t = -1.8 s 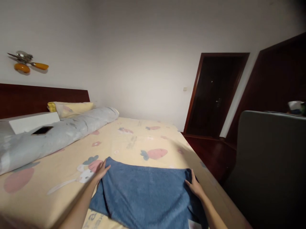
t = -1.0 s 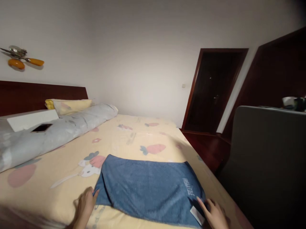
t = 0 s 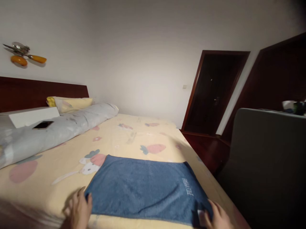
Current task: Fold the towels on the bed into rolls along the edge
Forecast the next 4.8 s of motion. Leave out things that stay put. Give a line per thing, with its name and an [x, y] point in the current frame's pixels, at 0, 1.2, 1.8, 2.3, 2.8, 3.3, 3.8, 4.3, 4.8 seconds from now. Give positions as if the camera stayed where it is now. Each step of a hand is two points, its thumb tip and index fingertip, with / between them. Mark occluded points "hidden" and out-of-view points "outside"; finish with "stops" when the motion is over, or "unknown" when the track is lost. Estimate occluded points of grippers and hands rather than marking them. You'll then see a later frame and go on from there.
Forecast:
left hand: [90, 194]/[89, 186] [114, 193]/[113, 181] [130, 183]/[129, 174] [107, 179]/[104, 172] [139, 173]/[139, 166] [114, 163]/[111, 158] [113, 163]/[114, 156] [113, 161]/[110, 156] [111, 162]/[109, 158]

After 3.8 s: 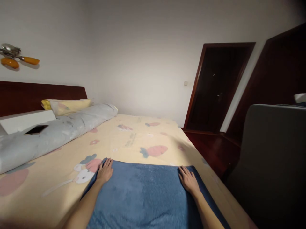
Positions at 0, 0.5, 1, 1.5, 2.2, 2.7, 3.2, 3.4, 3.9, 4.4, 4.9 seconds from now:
left hand: [110, 168]/[111, 160] [111, 167]/[108, 161] [108, 167]/[106, 163] [90, 205]/[93, 191] [110, 181]/[114, 173] [106, 169]/[105, 163] [102, 183]/[101, 173] [93, 202]/[95, 190] [139, 208]/[142, 191] [107, 216]/[105, 198] [134, 198]/[137, 183]
right hand: [181, 174]/[181, 168] [187, 174]/[192, 170] [186, 176]/[189, 170] [200, 217]/[198, 201] [209, 222]/[206, 206] [208, 221]/[206, 205] [210, 214]/[209, 203] [199, 214]/[199, 200] [163, 206]/[161, 193] [192, 225]/[193, 207] [159, 201]/[156, 188]

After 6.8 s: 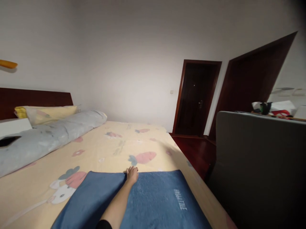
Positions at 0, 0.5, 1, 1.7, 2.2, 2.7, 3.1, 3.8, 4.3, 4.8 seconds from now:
blue towel: [135, 201] [135, 201] [133, 193] [129, 182] [130, 176] [132, 179] [130, 180] [132, 153] [131, 195] [131, 203]
left hand: [137, 174]/[138, 172] [140, 169]/[138, 166] [129, 146]/[128, 146] [99, 145]/[101, 140] [98, 143]/[99, 141] [98, 145]/[94, 151] [99, 140]/[96, 147] [101, 139]/[103, 145] [93, 224]/[92, 226] outside

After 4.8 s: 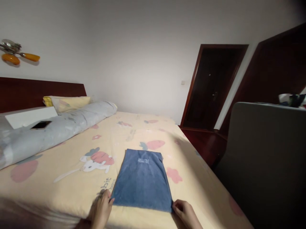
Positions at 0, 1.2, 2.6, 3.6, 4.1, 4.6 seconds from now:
left hand: [110, 197]/[110, 198] [131, 188]/[138, 175] [128, 166]/[128, 161] [134, 160]/[130, 152] [135, 165]/[134, 158] [125, 197]/[126, 184]
right hand: [173, 205]/[172, 210] [147, 187]/[145, 176] [157, 170]/[158, 164] [154, 161]/[156, 156] [153, 167]/[152, 159] [156, 203]/[154, 187]

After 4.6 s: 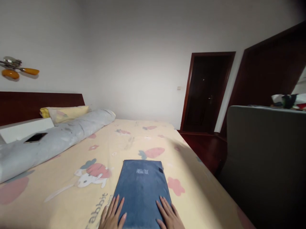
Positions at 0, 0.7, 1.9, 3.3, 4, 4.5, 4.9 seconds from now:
left hand: [124, 214]/[125, 199] [106, 225]/[114, 217] [105, 224]/[112, 222] [136, 223]/[143, 206] [112, 223]/[119, 209] [108, 218]/[116, 209] [108, 216]/[110, 213]
right hand: [158, 220]/[155, 201] outside/[169, 222] [172, 227]/[170, 225] [148, 222]/[144, 205] [172, 226]/[166, 209] [173, 218]/[167, 210] [176, 212]/[173, 213]

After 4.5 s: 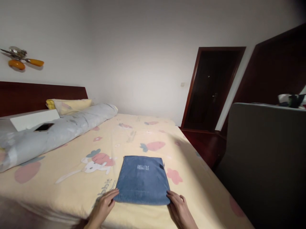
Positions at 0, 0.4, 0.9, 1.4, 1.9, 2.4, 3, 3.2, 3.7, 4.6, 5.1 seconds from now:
blue towel: [143, 181] [142, 183] [142, 183] [142, 182] [142, 182] [142, 182] [142, 185] stops
left hand: [112, 199]/[119, 193] [113, 197]/[114, 195] [112, 194]/[116, 188] [136, 205]/[141, 190] [115, 202]/[123, 189] [111, 200]/[120, 193] [113, 191]/[115, 186] [119, 196]/[126, 183] [128, 202]/[134, 187] [114, 189]/[116, 185] [122, 189]/[128, 178]
right hand: [171, 202]/[166, 196] [174, 197]/[171, 198] [170, 192]/[168, 191] [148, 204]/[144, 190] [169, 203]/[164, 189] [169, 200]/[165, 193] [169, 189]/[169, 185] [159, 194]/[157, 183] [161, 201]/[155, 187] unknown

